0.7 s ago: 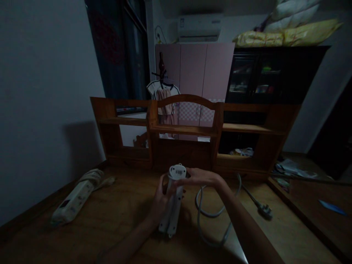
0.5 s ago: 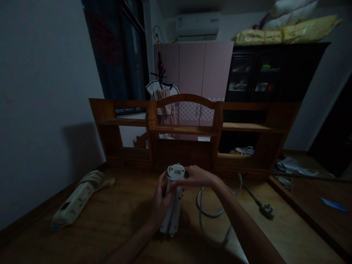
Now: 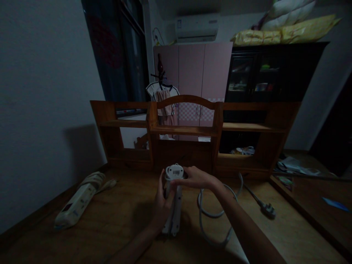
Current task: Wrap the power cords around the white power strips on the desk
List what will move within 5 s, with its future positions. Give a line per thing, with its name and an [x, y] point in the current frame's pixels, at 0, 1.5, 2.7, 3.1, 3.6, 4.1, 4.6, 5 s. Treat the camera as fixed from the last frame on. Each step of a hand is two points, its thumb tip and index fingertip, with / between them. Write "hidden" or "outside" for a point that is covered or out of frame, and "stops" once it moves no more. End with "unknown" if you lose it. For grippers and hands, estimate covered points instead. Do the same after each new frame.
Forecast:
white power strip with grey cord: [173, 199] [179, 201] [171, 191] [167, 189] [167, 189] [189, 205] [187, 194] [175, 194]
left hand: [173, 183]/[165, 170] [183, 192]/[184, 186] [177, 183]/[168, 171] [174, 181]/[164, 171] [173, 181]/[162, 169] [192, 213]/[195, 190] [191, 205]/[187, 190] [181, 188]/[179, 181]
right hand: [175, 184]/[179, 179] [178, 176]/[188, 180] [175, 174]/[184, 179] [193, 175]/[191, 178] [202, 164]/[202, 165] [189, 174]/[185, 176] [190, 174]/[191, 177] [188, 171]/[190, 175]

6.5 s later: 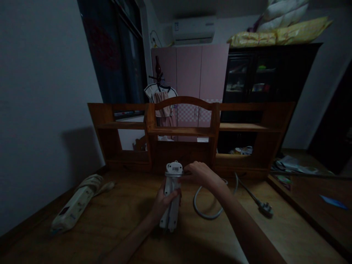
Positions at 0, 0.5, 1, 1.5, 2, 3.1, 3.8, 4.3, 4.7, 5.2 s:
white power strip with grey cord: [172, 196] [172, 195] [172, 196] [173, 197] [173, 198] [172, 196] [174, 199] [165, 192] [170, 194] [181, 223]
left hand: [178, 189]/[177, 186] [177, 188]/[170, 177] [178, 189]/[170, 177] [179, 190]/[170, 177] [179, 190]/[171, 178] [179, 190]/[175, 181] [180, 189]/[178, 185] [170, 182]/[170, 184] [176, 185]/[173, 183] [194, 214]/[193, 203]
right hand: [178, 178]/[186, 176] [178, 176]/[184, 174] [179, 177]/[185, 176] [180, 179]/[187, 179] [180, 182]/[189, 181] [178, 178]/[190, 180] [177, 176]/[188, 178] [192, 173]/[195, 174] [185, 166]/[187, 170] [182, 182]/[182, 185]

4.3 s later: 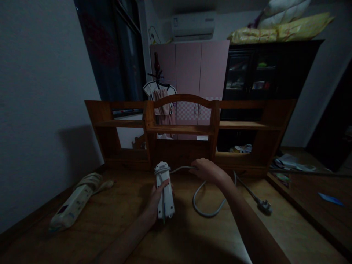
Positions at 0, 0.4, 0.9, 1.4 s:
white power strip with grey cord: [164, 191] [169, 192] [180, 221] [182, 219]
left hand: [169, 181]/[169, 182] [175, 184]/[172, 181] [193, 212]/[193, 201] [191, 221]/[192, 205]
right hand: [191, 172]/[194, 172] [184, 165]/[186, 168] [181, 180]/[181, 183] [186, 179]/[186, 180]

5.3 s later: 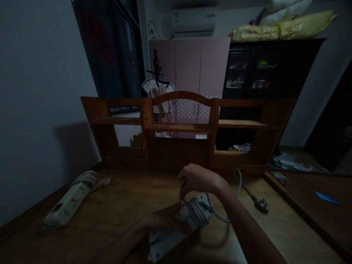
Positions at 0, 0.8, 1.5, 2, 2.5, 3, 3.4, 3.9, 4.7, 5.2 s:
white power strip with grey cord: [181, 227] [169, 193] [164, 188] [180, 200] [186, 203] [174, 195] [168, 192] [165, 190] [168, 190] [164, 188]
right hand: [182, 199]/[186, 189] [183, 182]/[182, 184] [180, 177]/[182, 179] [178, 188]/[178, 187] [184, 186]/[182, 186] [184, 176]/[184, 180] [183, 179]/[182, 180] [183, 174]/[185, 175] [189, 173]/[188, 177] [193, 174]/[193, 175]

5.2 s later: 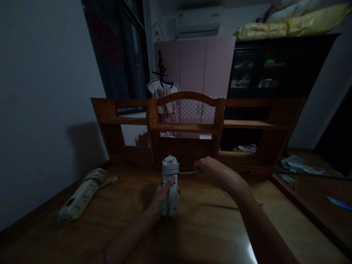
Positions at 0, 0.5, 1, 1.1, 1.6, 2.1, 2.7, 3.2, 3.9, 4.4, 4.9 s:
white power strip with grey cord: [170, 187] [172, 188] [182, 212] [184, 210] [188, 210] [178, 196] [169, 186] [169, 187] [170, 188] [171, 189] [172, 190]
left hand: [175, 178]/[178, 182] [177, 180]/[178, 183] [194, 205]/[191, 204] [195, 209]/[194, 207] [191, 215]/[193, 203] [181, 187]/[183, 190] [171, 176]/[175, 183] [170, 175]/[176, 182] [171, 177]/[178, 186] [174, 179]/[177, 185] [176, 182]/[179, 187]
right hand: [198, 174]/[198, 175] [197, 175]/[199, 179] [178, 186]/[178, 185] [178, 183]/[179, 181] [185, 182]/[186, 181] [195, 181]/[193, 183] [192, 173]/[195, 175] [194, 173]/[196, 175] [195, 174]/[194, 175] [197, 177]/[196, 179] [201, 181]/[199, 182]

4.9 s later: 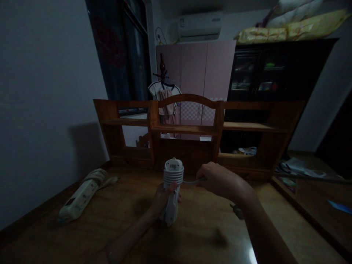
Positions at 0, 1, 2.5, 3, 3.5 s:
white power strip with grey cord: [172, 191] [177, 197] [169, 185] [189, 227] [185, 201]
left hand: [175, 183]/[178, 188] [179, 193]/[186, 195] [175, 182]/[172, 180] [187, 227]/[189, 211] [187, 197]/[191, 199]
right hand: [200, 183]/[198, 183] [205, 179]/[202, 181] [198, 171]/[198, 172] [187, 190]/[185, 191] [190, 181]/[193, 185]

